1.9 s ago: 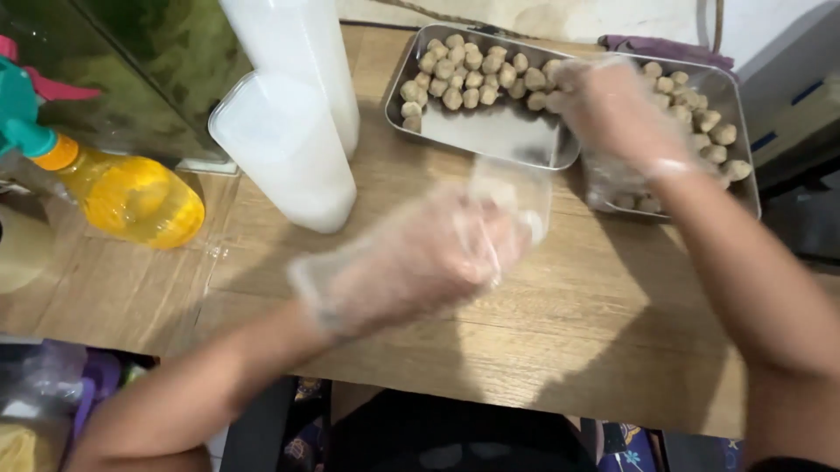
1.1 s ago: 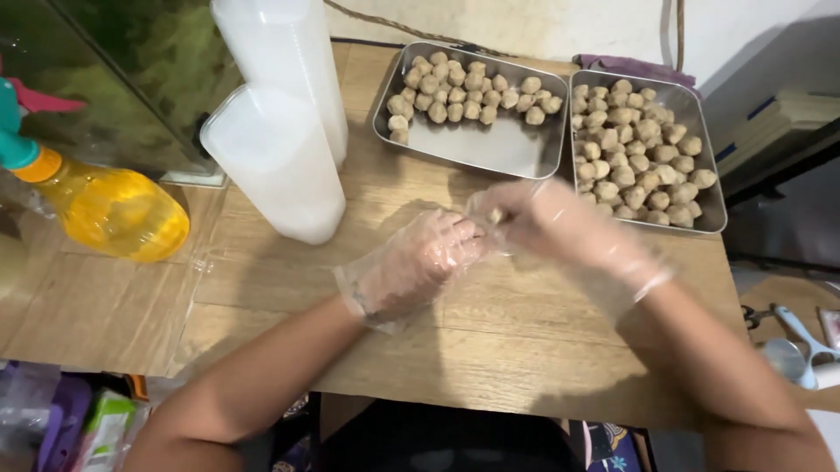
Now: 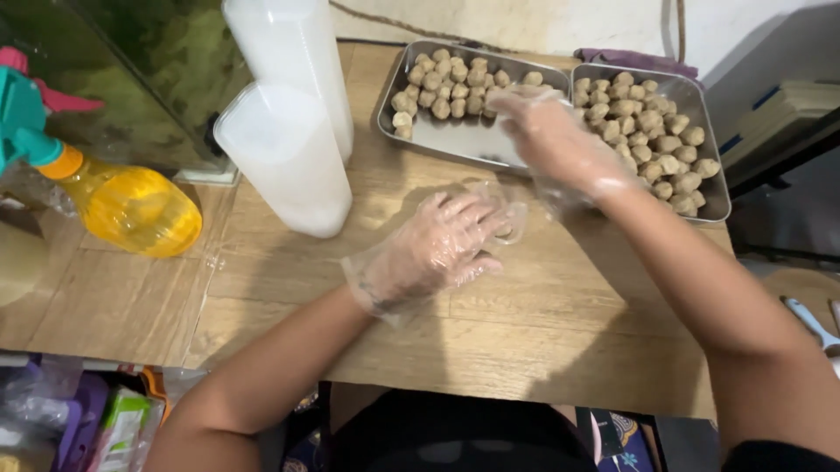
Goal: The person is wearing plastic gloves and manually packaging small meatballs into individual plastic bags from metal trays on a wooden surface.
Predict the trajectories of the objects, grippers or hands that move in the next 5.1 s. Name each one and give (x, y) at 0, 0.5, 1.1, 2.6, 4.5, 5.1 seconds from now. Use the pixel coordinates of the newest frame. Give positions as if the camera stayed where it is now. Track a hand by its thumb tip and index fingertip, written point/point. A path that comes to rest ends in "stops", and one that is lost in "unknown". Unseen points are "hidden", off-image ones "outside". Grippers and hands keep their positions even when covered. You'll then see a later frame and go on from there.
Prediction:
small clear plastic container: (499, 215) (487, 217) (482, 221) (490, 221) (501, 229) (485, 221)
pair of meatballs: (499, 228) (499, 228) (499, 228) (499, 228) (499, 228) (481, 232)
pair of meatballs: hidden (479, 116) (495, 194) (489, 213) hidden hidden
left hand: (499, 264)/(509, 214) (482, 243)/(507, 228) (493, 253)/(492, 217) (378, 171)/(240, 61) (452, 212)/(446, 203) (473, 215)/(458, 185)
right hand: (510, 126)/(490, 119) (474, 115)/(473, 128) (512, 190)/(516, 164) (494, 214)/(474, 190) (463, 264)/(495, 156) (475, 170)/(468, 200)

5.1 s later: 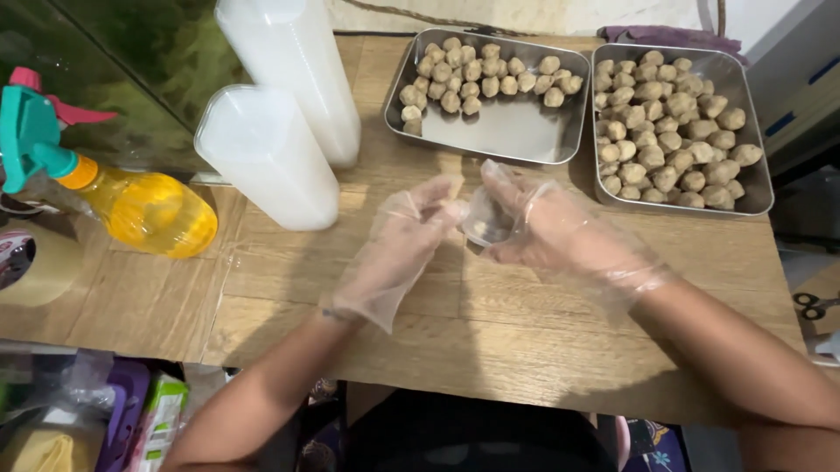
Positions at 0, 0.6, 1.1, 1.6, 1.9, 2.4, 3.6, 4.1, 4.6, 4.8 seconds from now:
small clear plastic container: (488, 220) (562, 255) (691, 349) hidden hidden hidden hidden hidden hidden hidden
clear plastic lid: (486, 214) (562, 250) (691, 344) hidden hidden hidden hidden hidden hidden hidden
small clear plastic container: hidden hidden hidden hidden hidden hidden (493, 204) (456, 197) (474, 198) (474, 198)
pair of meatballs: (486, 231) (559, 265) hidden hidden hidden hidden hidden hidden hidden hidden
pair of meatballs: hidden hidden hidden hidden hidden hidden (515, 128) (497, 164) (473, 209) (473, 209)
left hand: (478, 213)/(465, 181) (542, 260)/(552, 235) (454, 230)/(453, 265) (221, 15)/(231, 42) (203, 28)/(190, 51) (244, 52)/(238, 74) (485, 240)/(478, 225) (467, 219)/(453, 220) (422, 179)/(454, 145) (401, 165)/(431, 142)
right hand: (476, 167)/(471, 197) (468, 149)/(465, 132) (431, 147)/(445, 156) (512, 199)/(501, 165) (544, 192)/(541, 181) (567, 190)/(556, 173) (517, 152)/(513, 135) (509, 177)/(500, 168) (622, 101)/(613, 133) (608, 101)/(601, 141)

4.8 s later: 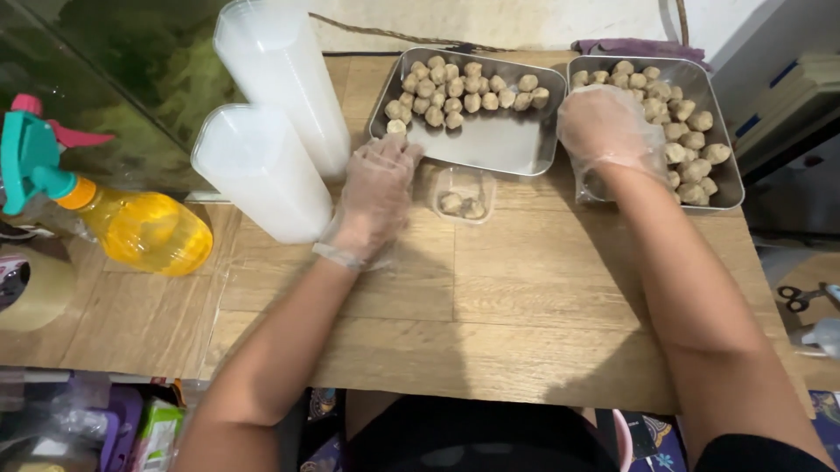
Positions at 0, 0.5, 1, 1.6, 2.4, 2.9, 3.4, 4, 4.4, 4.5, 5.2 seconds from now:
small clear plastic container: (463, 195) (463, 195) (463, 195) (463, 195) (463, 195) (463, 195) (463, 195) (463, 195) (463, 195) (463, 195) (471, 213)
clear plastic lid: hidden hidden hidden hidden hidden hidden hidden (240, 147) (239, 143) (237, 142) (487, 200)
meatball: hidden hidden (425, 143) (460, 140) (464, 199) (464, 199) (464, 199) (464, 199) (464, 199) (464, 199) hidden
meatball: hidden hidden hidden hidden hidden (457, 179) (460, 188) (464, 204) (464, 204) (464, 204) hidden
left hand: (389, 175)/(417, 152) (417, 156)/(412, 165) (429, 158)/(431, 169) (434, 178)/(436, 177) (423, 139)/(432, 141) (460, 181)/(462, 174) (460, 192)/(445, 192) (280, 188)/(240, 93) (265, 189)/(246, 94) (260, 190)/(240, 91) (450, 213)/(479, 213)
right hand: (580, 106)/(577, 143) (583, 119)/(566, 149) (438, 141)/(428, 124) (470, 154)/(473, 149) (506, 118)/(499, 127) (509, 157)/(506, 159) (479, 196)/(471, 174) (461, 181)/(477, 192) (485, 186)/(465, 158) (498, 183)/(470, 155) (488, 232)/(450, 178)

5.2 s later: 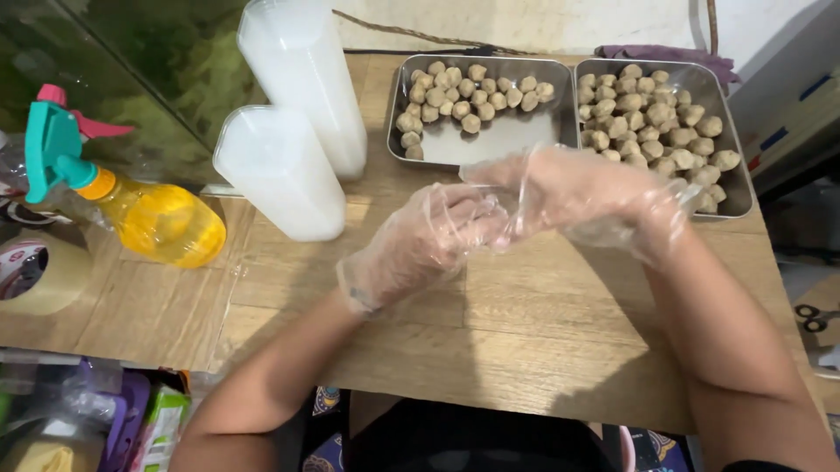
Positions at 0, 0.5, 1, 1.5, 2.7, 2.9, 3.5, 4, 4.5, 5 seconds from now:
small clear plastic container: (488, 218) (477, 222) (501, 239) (623, 329) hidden hidden hidden hidden hidden hidden
clear plastic lid: (505, 205) (476, 216) (502, 234) (623, 324) hidden hidden hidden hidden hidden hidden
small clear plastic container: hidden hidden hidden hidden hidden (272, 34) (514, 250) (513, 241) (496, 228) (507, 229)
pair of meatballs: hidden hidden hidden hidden hidden (471, 124) (466, 121) (490, 128) (496, 179) (502, 239)
left hand: (466, 216)/(496, 218) (431, 172)/(434, 164) (489, 236)/(485, 208) (542, 280)/(528, 299) (243, 28)/(210, 76) (269, 16)/(253, 32) (506, 291)/(498, 281) (501, 268)/(488, 264) (496, 260)/(490, 254) (515, 267)/(500, 248)
right hand: (505, 238)/(468, 180) (480, 266)/(488, 206) (474, 229)/(474, 179) (379, 151)/(411, 157) (569, 221)/(542, 209) (559, 215)/(555, 193) (482, 140)/(470, 126) (489, 146)/(492, 145) (496, 251)/(498, 243) (530, 185)/(523, 190)

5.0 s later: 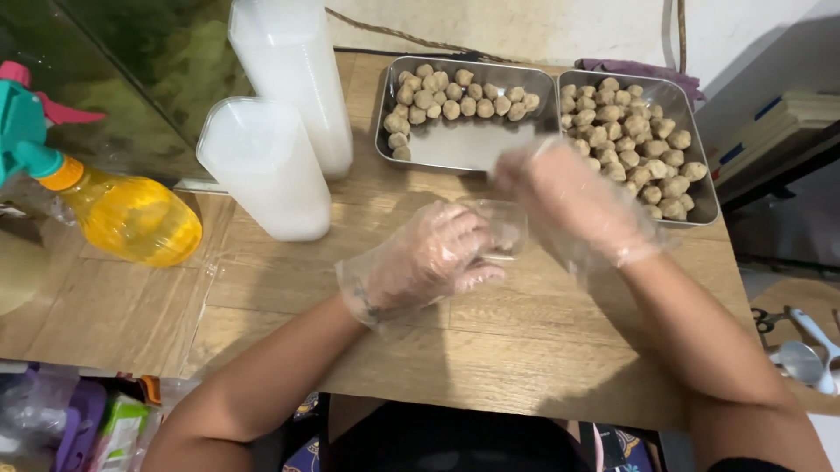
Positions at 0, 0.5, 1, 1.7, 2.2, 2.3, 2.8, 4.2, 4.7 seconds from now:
short stack of plastic lids: (265, 168) (265, 168) (265, 168) (265, 168) (265, 168) (265, 168) (265, 168) (286, 182) (282, 193)
clear plastic lid: hidden hidden hidden hidden hidden hidden (252, 141) (257, 151) (520, 213)
pair of meatballs: hidden (501, 116) (507, 135) (496, 218) (503, 222) stops
left hand: (507, 269)/(491, 250) (447, 184)/(446, 185) (501, 271)/(501, 220) (493, 257)/(479, 249) (454, 170)/(469, 191) (370, 144)/(374, 160) (272, 196)/(279, 101) (265, 206)/(290, 108) (522, 268)/(539, 157)
right hand: (520, 188)/(512, 193) (506, 115)/(491, 114) (502, 140)/(500, 145) (510, 180)/(488, 182) (544, 153)/(509, 157) (570, 142)/(561, 152) (558, 180)/(550, 163) (558, 180)/(552, 160) (500, 259)/(491, 149)

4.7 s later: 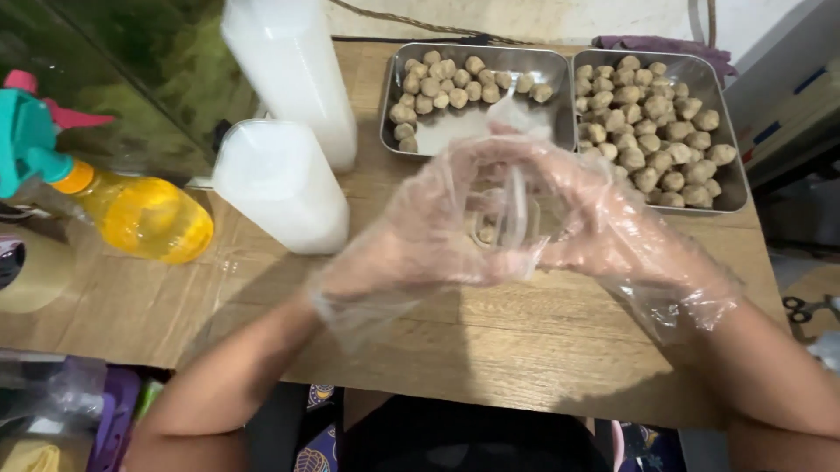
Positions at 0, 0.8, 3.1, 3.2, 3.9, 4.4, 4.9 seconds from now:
small clear plastic container: hidden hidden (271, 23) (268, 24) (540, 258) (516, 234) (508, 227)
pair of meatballs: hidden hidden (529, 94) (529, 94) (534, 92) (511, 124) hidden
left hand: (520, 266)/(535, 150) (483, 199)/(473, 172) (234, 54)/(211, 84) (231, 67)/(232, 77) (523, 271)/(526, 276) (514, 275)/(521, 264) (507, 264)/(507, 259)
right hand: (497, 257)/(481, 144) (538, 268)/(501, 191) (553, 221)/(528, 188) (566, 237)/(536, 199) (543, 122)/(541, 125) (513, 138)/(514, 141) (519, 253)/(520, 254)

